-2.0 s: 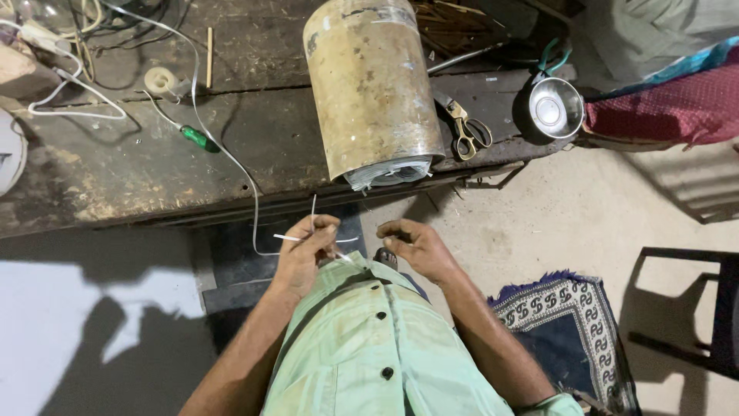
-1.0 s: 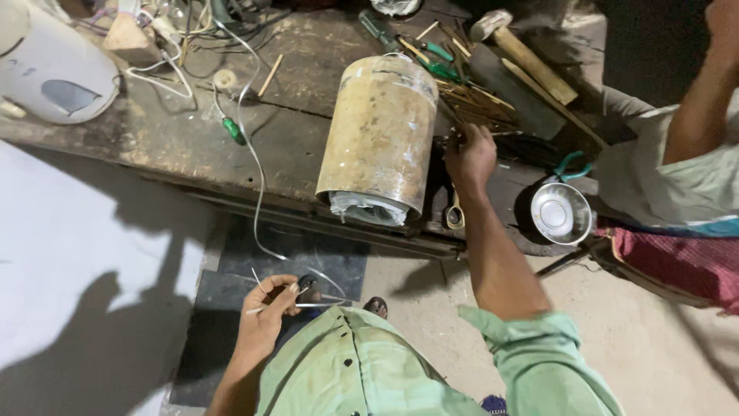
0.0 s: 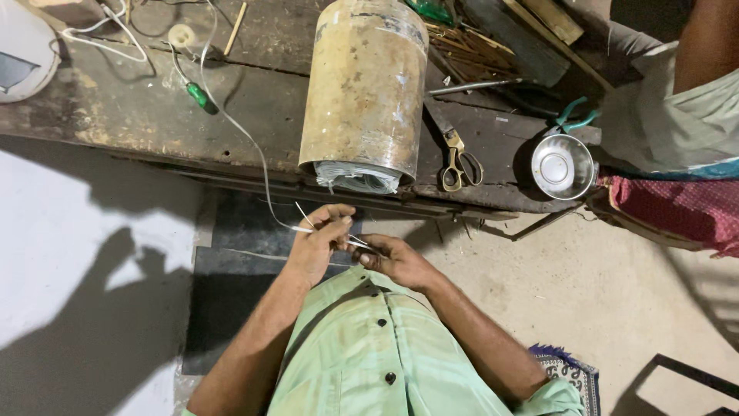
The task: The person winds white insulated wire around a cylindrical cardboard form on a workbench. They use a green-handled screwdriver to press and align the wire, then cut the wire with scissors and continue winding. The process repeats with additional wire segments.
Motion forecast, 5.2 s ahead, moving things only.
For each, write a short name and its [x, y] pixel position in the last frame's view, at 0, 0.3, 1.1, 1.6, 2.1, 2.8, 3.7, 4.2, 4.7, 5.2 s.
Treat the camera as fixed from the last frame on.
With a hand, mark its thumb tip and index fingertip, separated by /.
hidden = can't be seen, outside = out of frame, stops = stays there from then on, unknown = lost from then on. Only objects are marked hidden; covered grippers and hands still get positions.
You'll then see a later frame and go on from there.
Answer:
green-handled screwdriver: [193, 89] [193, 89] [193, 89] [191, 93] [327, 239] [309, 240] [365, 248] [376, 222] [383, 213] [382, 217]
long white insulated wire: [269, 199] [286, 168] [212, 160] [171, 197] [298, 169] [292, 198] [229, 190] [226, 194] [230, 190] [226, 195]
left hand: [346, 222]/[350, 214] [285, 207]/[277, 195] [198, 232]/[197, 213] [172, 276]/[174, 268] [212, 254]/[212, 256] [224, 247]/[221, 256] [255, 245]/[252, 251] [261, 246]/[255, 251] [266, 256]/[263, 262] [267, 253]/[269, 260]
right hand: [364, 257]/[356, 247] [382, 248]/[377, 251] [227, 225]/[234, 225] [193, 115]/[191, 101] [329, 251]/[335, 227] [319, 255]/[313, 240] [364, 251]/[371, 241] [374, 226]/[385, 216] [382, 230]/[388, 212] [380, 218]/[379, 213]

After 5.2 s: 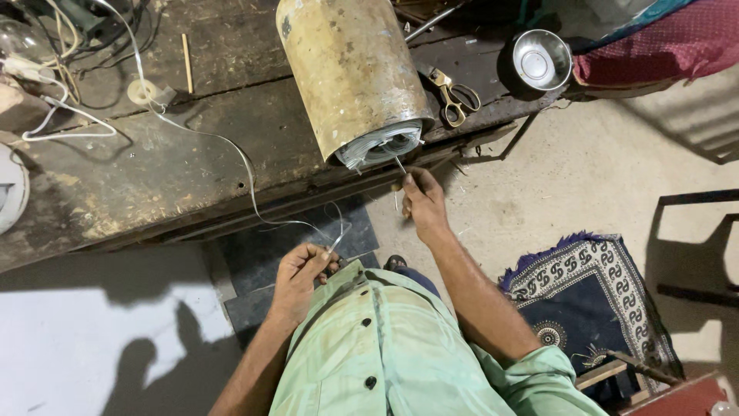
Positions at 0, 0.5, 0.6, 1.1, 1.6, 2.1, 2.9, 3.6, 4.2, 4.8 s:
green-handled screwdriver: [406, 176] [396, 174] [392, 174] [388, 176] [408, 192] [402, 175] [403, 181] [403, 184] [403, 184] [398, 179]
long white insulated wire: [261, 220] [273, 206] [276, 205] [307, 215] [291, 224] [280, 216] [284, 218] [288, 224] [288, 218] [278, 229]
left hand: [324, 254]/[328, 260] [351, 234]/[353, 234] [346, 231]/[348, 234] [326, 252]/[322, 257] [348, 250]/[351, 254] [333, 245]/[335, 246] [371, 248]/[368, 236] [387, 239]/[393, 238] [377, 245]/[391, 251] [392, 231]/[384, 221]
right hand: [405, 177]/[401, 174] [393, 178]/[390, 178] [388, 179]/[385, 180] [383, 187]/[398, 160] [395, 212]/[386, 201] [391, 215]/[385, 220] [394, 225]/[387, 223] [401, 232]/[384, 215] [393, 237]/[385, 231] [395, 213]/[395, 216]

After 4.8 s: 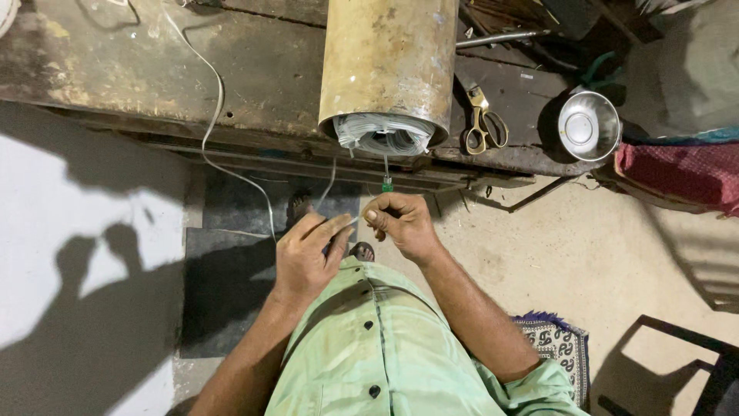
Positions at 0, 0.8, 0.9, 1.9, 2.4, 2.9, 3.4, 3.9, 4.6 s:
green-handled screwdriver: [387, 181] [388, 177] [387, 176] hidden hidden [391, 197] [407, 211] [415, 205] [398, 181]
long white insulated wire: [237, 176] [237, 169] [236, 165] [229, 167] [230, 161] [235, 162] [249, 154] [247, 169] [236, 163]
left hand: [351, 230]/[347, 217] [366, 212]/[361, 200] [364, 210]/[360, 202] [385, 156]/[374, 153] [390, 155]/[378, 159] [392, 154]/[376, 161] [375, 157]/[365, 158] [365, 154]/[360, 155] [368, 155]/[362, 149]
right hand: [368, 214]/[368, 217] [382, 201]/[382, 200] [381, 201]/[383, 201] [394, 200]/[393, 179] [392, 196]/[392, 188] [389, 208]/[389, 204] [404, 223]/[403, 203] [407, 214]/[416, 196] [396, 194]/[401, 174]

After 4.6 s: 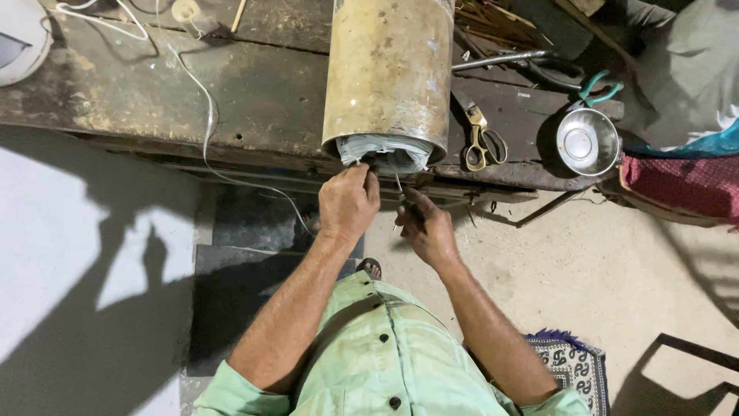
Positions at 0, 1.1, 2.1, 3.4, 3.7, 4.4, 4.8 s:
green-handled screwdriver: [402, 198] [393, 194] [397, 193] hidden hidden [424, 233] [483, 115]
long white insulated wire: [245, 183] [237, 181] [242, 178] [244, 192] [229, 191] [217, 195] [228, 193]
left hand: [371, 173]/[366, 168] [375, 180]/[370, 172] [383, 177]/[376, 178] [365, 177]/[359, 176] [362, 181]/[355, 180] [360, 188]/[353, 197] [344, 188]/[350, 182]
right hand: [400, 210]/[405, 191] [388, 209]/[388, 190] [403, 204]/[394, 188] [394, 203]/[389, 207] [402, 228]/[396, 231] [416, 248]/[411, 243] [466, 156]/[474, 142]

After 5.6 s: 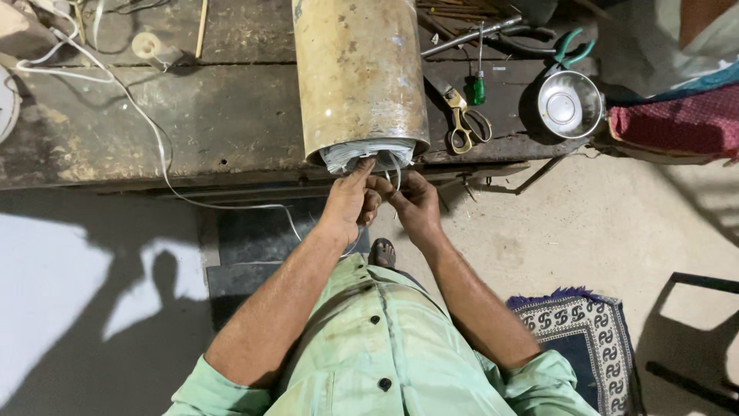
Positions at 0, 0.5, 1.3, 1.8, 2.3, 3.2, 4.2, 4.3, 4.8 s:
long white insulated wire: [237, 208] [251, 215] [246, 206] [243, 207] [239, 202] [233, 216] [233, 219] [224, 216] [225, 216]
left hand: [371, 158]/[383, 188] [380, 163]/[391, 184] [378, 184]/[378, 187] [376, 193]/[374, 191] [368, 266]/[367, 263] [351, 213]/[353, 230] [359, 233]/[361, 257] [345, 214]/[342, 244] [367, 192]/[360, 211]
right hand: [387, 190]/[387, 183] [385, 193]/[388, 186] [407, 203]/[402, 194] [380, 205]/[378, 200] [395, 220]/[390, 223] [388, 176]/[389, 182] [390, 194]/[387, 197] [393, 190]/[392, 194] [353, 234]/[351, 227]

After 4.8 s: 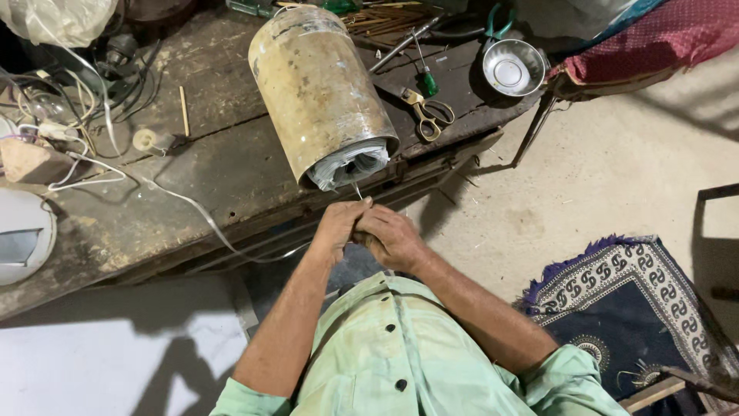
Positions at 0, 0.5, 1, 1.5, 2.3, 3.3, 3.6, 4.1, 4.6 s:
long white insulated wire: [248, 257] [261, 236] [266, 225] [249, 250] [240, 236] [239, 227] [242, 222] [242, 239] [311, 217]
left hand: [365, 199]/[365, 218] [361, 216]/[361, 227] [362, 213]/[358, 216] [364, 219]/[365, 221] [363, 232]/[365, 227] [364, 210]/[362, 207] [359, 208]/[356, 192] [339, 212]/[343, 212] [354, 234]/[358, 238]
right hand: [363, 239]/[360, 232] [394, 217]/[398, 200] [405, 187]/[394, 195] [376, 185]/[376, 194] [381, 230]/[366, 203] [388, 216]/[382, 206] [390, 208]/[396, 204] [363, 212]/[376, 221] [384, 227]/[372, 212]

